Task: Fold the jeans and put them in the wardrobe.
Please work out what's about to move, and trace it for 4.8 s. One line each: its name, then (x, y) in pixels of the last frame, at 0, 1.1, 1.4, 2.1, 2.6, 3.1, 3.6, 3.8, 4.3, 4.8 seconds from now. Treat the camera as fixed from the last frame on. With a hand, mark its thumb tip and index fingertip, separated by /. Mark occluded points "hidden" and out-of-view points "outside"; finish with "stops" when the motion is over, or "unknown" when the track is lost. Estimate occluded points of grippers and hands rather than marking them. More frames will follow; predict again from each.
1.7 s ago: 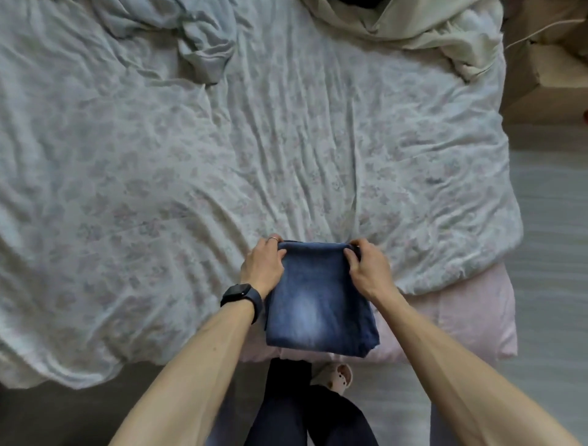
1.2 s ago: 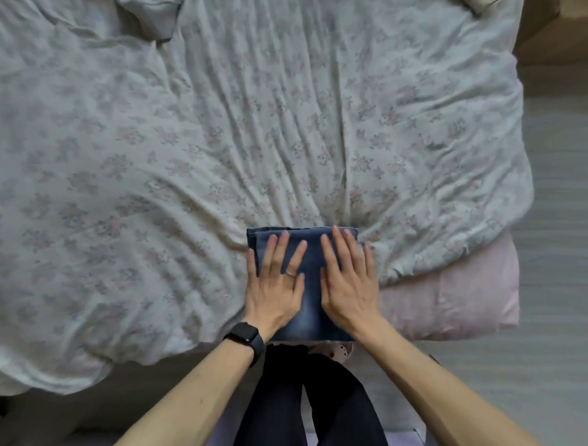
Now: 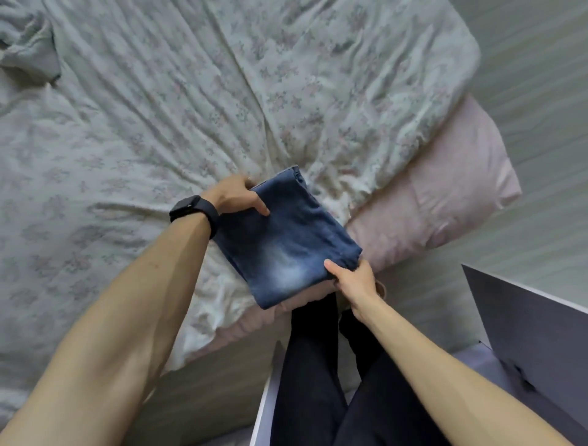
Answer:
folded blue jeans: (285, 239) (247, 167) (237, 169) (251, 169) (99, 401) outside hidden hidden hidden hidden
left hand: (269, 213)/(260, 203) (256, 178)/(238, 151) (212, 178)/(187, 181) (212, 189)/(209, 190) outside unknown
right hand: (323, 259)/(337, 260) (293, 155)/(295, 122) (296, 143)/(307, 131) (303, 130)/(305, 115) (132, 230)/(29, 169) unknown

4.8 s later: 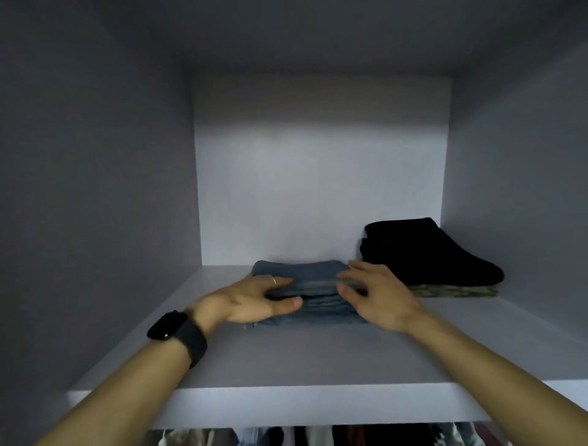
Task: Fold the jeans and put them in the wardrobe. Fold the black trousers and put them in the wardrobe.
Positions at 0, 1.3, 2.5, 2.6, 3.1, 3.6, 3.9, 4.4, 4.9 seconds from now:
folded blue jeans: (308, 290) (377, 289) hidden hidden hidden hidden hidden hidden hidden
left hand: (301, 300)/(291, 274) (249, 405)/(242, 368) unknown
right hand: (340, 286)/(337, 273) (320, 393)/(299, 364) unknown

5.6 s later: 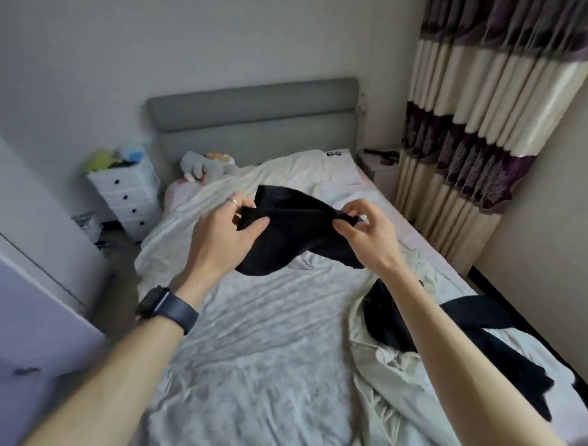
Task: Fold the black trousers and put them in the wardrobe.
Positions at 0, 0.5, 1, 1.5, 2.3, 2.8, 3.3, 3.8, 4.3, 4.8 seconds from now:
black trousers with paper tag: (296, 230) outside outside outside outside (249, 425) hidden hidden hidden hidden
left hand: (267, 218)/(253, 213) outside (279, 374)/(271, 364) (303, 374)/(298, 375) (318, 360)/(310, 360) (239, 359)/(235, 362) unknown
right hand: (335, 224)/(342, 218) outside (321, 362)/(330, 359) (306, 344)/(313, 372) (369, 408)/(375, 409) (341, 374)/(347, 368) unknown

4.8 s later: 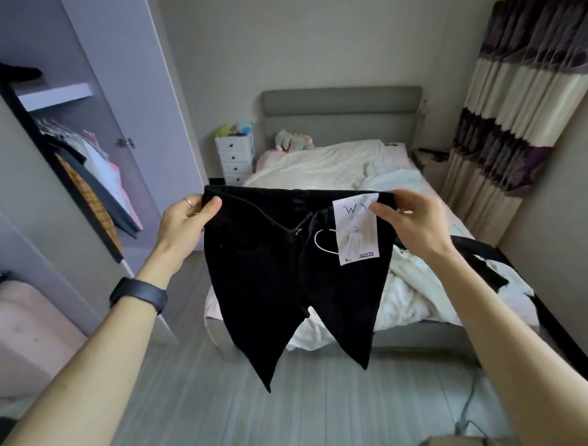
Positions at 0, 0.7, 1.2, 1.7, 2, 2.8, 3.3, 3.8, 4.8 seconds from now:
black trousers with paper tag: (299, 280) (294, 238) (288, 189) (304, 194) (307, 212) (303, 240) (312, 241) (316, 244) (299, 243)
left hand: (217, 198)/(221, 203) (236, 146)/(232, 161) (252, 126)/(251, 133) (279, 158)/(276, 162) (284, 182)/(282, 186) (293, 281)/(289, 271) (336, 312)/(328, 309) (349, 303)/(341, 306) (284, 301)/(283, 303)
right hand: (374, 204)/(378, 202) (347, 150)/(349, 147) (329, 126)/(332, 124) (331, 158)/(332, 159) (329, 183)/(330, 183) (336, 287)/(341, 278) (346, 295)/(348, 302) (343, 287)/(346, 291) (309, 250)/(311, 252)

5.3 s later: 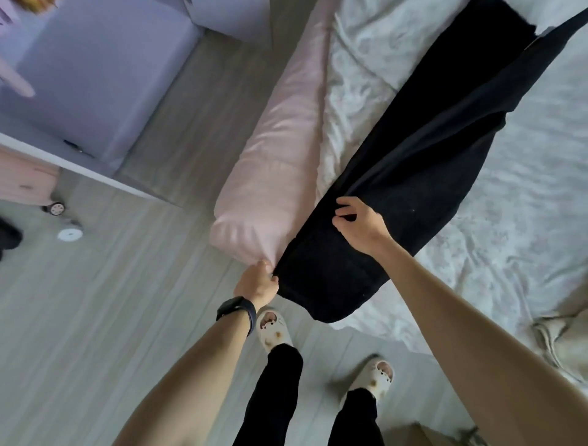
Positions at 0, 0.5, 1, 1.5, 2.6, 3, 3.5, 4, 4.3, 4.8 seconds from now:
black trousers with paper tag: (413, 175) (413, 179) (456, 142) (450, 107) (443, 122) (443, 156) (437, 158) (437, 161) (439, 166) (436, 157)
left hand: (273, 277)/(270, 270) (384, 158)/(385, 143) (492, 84)/(474, 78) (410, 74)/(406, 84) (476, 22)/(448, 19) (497, 140)/(474, 126) (465, 119)/(466, 120) (485, 131)/(482, 122) (478, 124)/(481, 112) (398, 152)/(388, 138)
right hand: (339, 215)/(339, 199) (443, 170)/(445, 167) (556, 21)/(570, 49) outside/(497, 8) (503, 117)/(494, 124) (482, 156)/(480, 162) (501, 128)/(477, 134) (527, 143)/(514, 156) (518, 134)/(524, 138) (446, 203)/(449, 209)

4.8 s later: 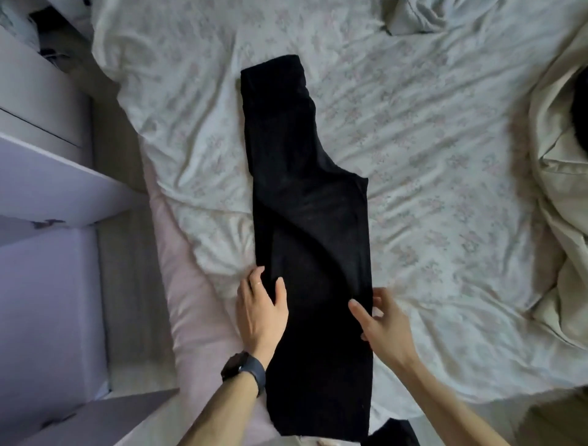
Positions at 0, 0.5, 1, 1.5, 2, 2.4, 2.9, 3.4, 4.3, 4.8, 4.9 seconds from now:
black trousers with paper tag: (314, 257) (305, 289) (302, 301) (307, 340) (308, 421) outside outside outside outside (296, 439) (293, 374)
left hand: (280, 281)/(265, 269) (272, 410)/(266, 395) outside/(270, 443) outside outside outside outside outside outside (216, 351)/(206, 337) (210, 291)/(209, 278)
right hand: (353, 300)/(361, 298) (359, 409)/(353, 419) (345, 440)/(352, 434) outside outside outside outside outside outside (413, 349)/(412, 329) (391, 275)/(385, 257)

